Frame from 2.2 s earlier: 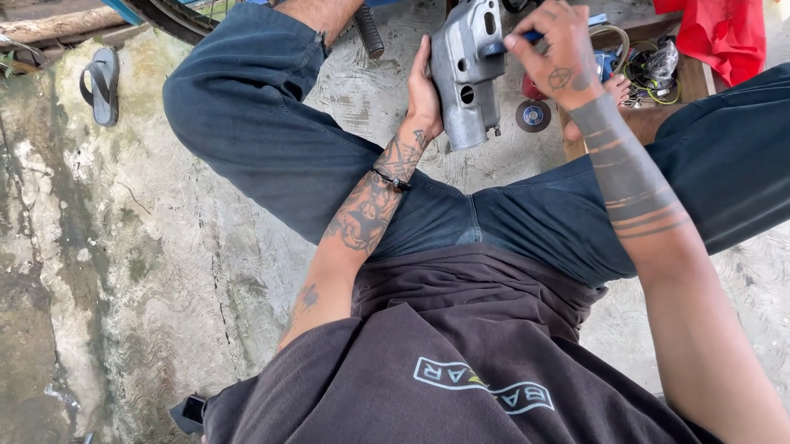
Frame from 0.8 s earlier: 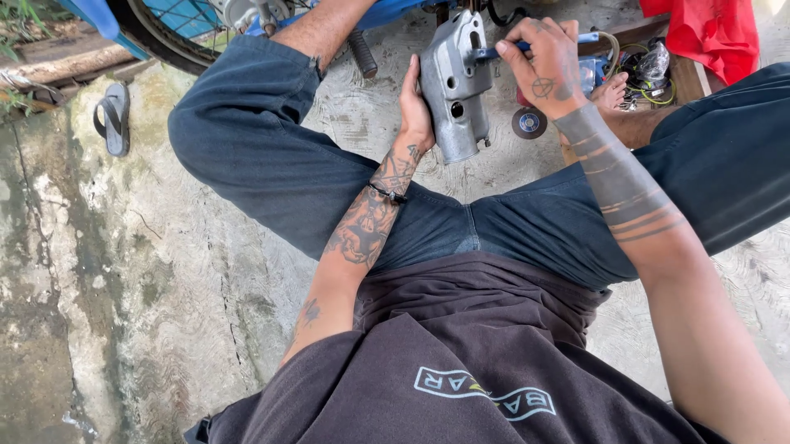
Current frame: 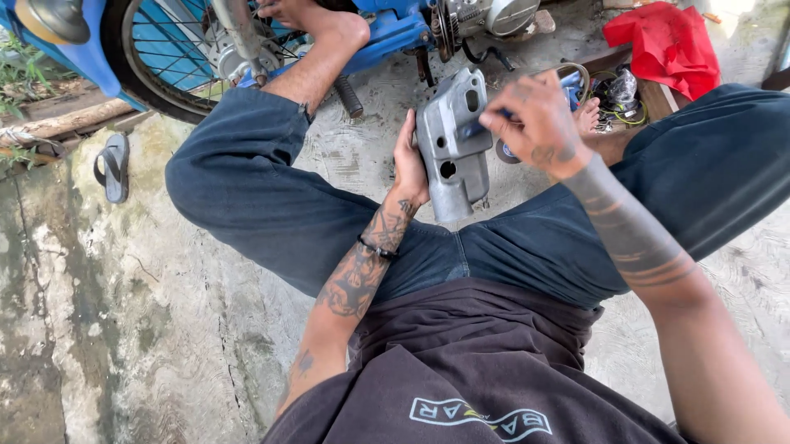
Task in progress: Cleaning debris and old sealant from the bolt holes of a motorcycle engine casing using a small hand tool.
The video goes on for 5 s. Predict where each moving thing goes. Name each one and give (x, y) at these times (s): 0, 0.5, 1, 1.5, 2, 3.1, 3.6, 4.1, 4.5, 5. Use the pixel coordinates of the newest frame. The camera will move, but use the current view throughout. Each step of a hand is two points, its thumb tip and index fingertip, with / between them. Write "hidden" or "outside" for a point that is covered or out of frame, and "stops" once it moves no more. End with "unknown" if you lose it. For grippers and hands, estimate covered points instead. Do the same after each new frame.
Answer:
silver metal engine casing: (453, 144) (456, 174) (454, 177) (454, 175) (451, 172) (448, 168) stops
small blue-handled brush: (518, 105) (527, 123) (499, 140) (530, 115) (504, 146) (512, 137) (500, 147) (513, 131) (509, 132) (525, 119)
left hand: (411, 112)/(454, 110) (417, 135)/(455, 141) (418, 138)/(457, 144) (415, 134)/(454, 140) (412, 136)/(450, 137) (404, 134)/(443, 136) (404, 137)/(443, 140) (405, 137)/(444, 139) (401, 136)/(441, 137) (398, 137)/(438, 137)
right hand: (481, 118)/(487, 116) (488, 127)/(500, 128) (461, 146)/(476, 150) (491, 115)/(507, 125) (464, 151)/(482, 161) (474, 135)/(492, 146) (460, 148)/(479, 159) (476, 126)/(494, 141) (476, 125)/(491, 145) (487, 111)/(507, 133)

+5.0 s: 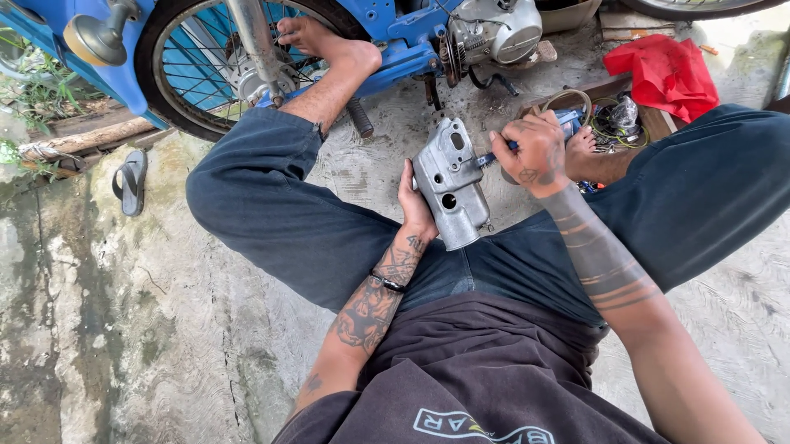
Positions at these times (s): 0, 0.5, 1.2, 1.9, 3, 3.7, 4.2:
small blue-handled brush: (528, 138) (510, 160) (529, 140) (523, 149) (517, 140) (521, 147) (514, 149)
right hand: (492, 131)/(511, 151) (476, 149)/(496, 168) (492, 137)/(513, 155) (488, 140)/(506, 159) (485, 133)/(511, 152) (493, 140)/(508, 152) (479, 138)/(496, 155)

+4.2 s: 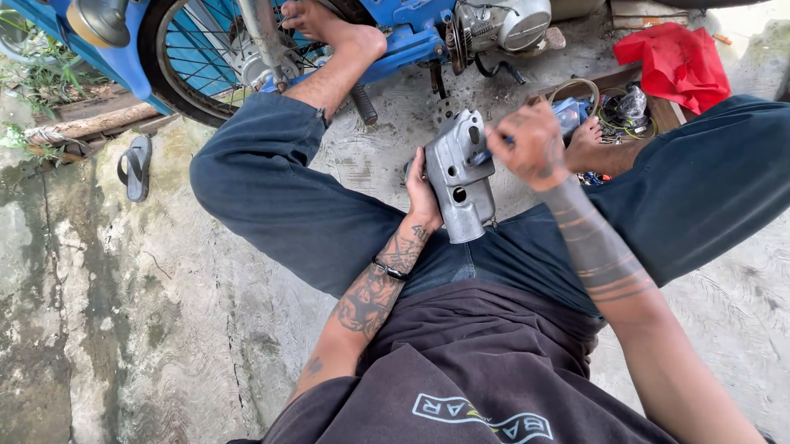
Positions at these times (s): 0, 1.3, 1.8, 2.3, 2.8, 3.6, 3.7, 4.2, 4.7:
small blue-handled brush: (520, 136) (516, 143) (522, 135) (539, 122) (516, 144) (513, 144) (533, 128) (535, 130) (513, 146)
right hand: (485, 124)/(502, 142) (484, 133)/(504, 151) (486, 122)/(506, 141) (508, 110)/(522, 129) (481, 133)/(502, 153) (474, 138)/(494, 154) (497, 117)/(510, 139) (499, 121)/(514, 138) (476, 138)/(496, 156)

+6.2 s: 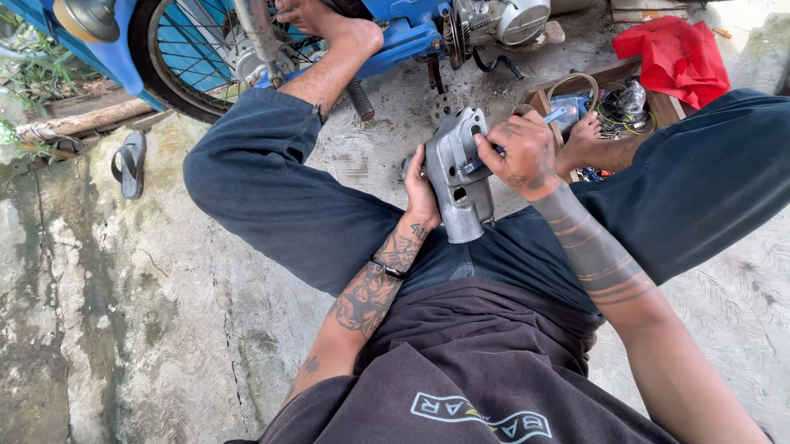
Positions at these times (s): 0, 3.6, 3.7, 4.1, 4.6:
small blue-handled brush: (513, 141) (641, 230) (583, 138) (528, 119) (513, 121)
left hand: (416, 133)/(444, 139) (425, 152)/(452, 147) (424, 154)/(452, 148) (421, 153)/(447, 145) (417, 151)/(442, 142)
right hand: (475, 133)/(495, 151) (658, 295)/(678, 300) (536, 205)/(570, 220) (488, 118)/(507, 131) (473, 120)/(490, 132)

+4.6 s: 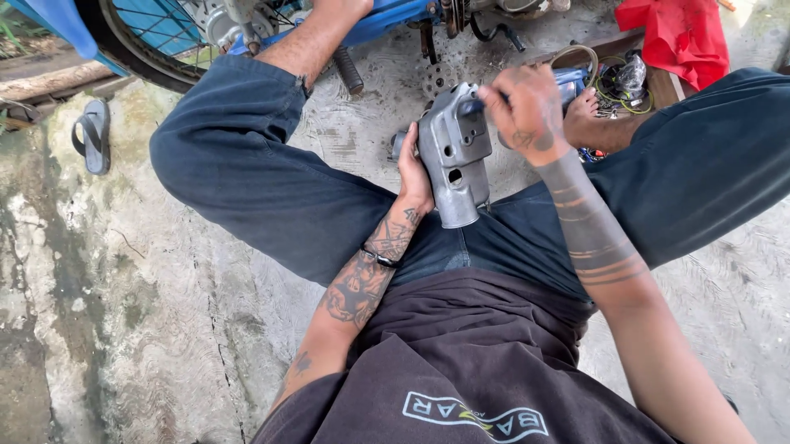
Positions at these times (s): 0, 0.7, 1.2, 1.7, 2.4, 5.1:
small blue-handled brush: (521, 92) (510, 103) (527, 94) (527, 98) (535, 102) hidden
left hand: (413, 123)/(441, 114) (411, 125)/(437, 119) (415, 113)/(441, 115) (409, 110)/(440, 113) (407, 108)/(441, 114) (416, 116)/(445, 121)

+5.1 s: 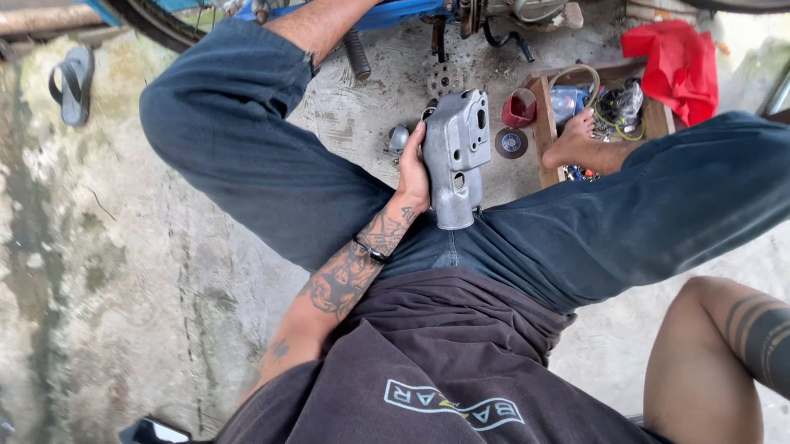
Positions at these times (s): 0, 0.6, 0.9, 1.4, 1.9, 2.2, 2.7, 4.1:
small blue-handled brush: hidden hidden (637, 45) (548, 99) (548, 106) (542, 111) (551, 100) (523, 115)
left hand: (424, 112)/(451, 121) (427, 115)/(453, 121) (423, 123)/(455, 121) (417, 108)/(451, 117) (419, 109)/(448, 116) (417, 109)/(448, 116) (424, 115)/(451, 118) (397, 108)/(436, 113)

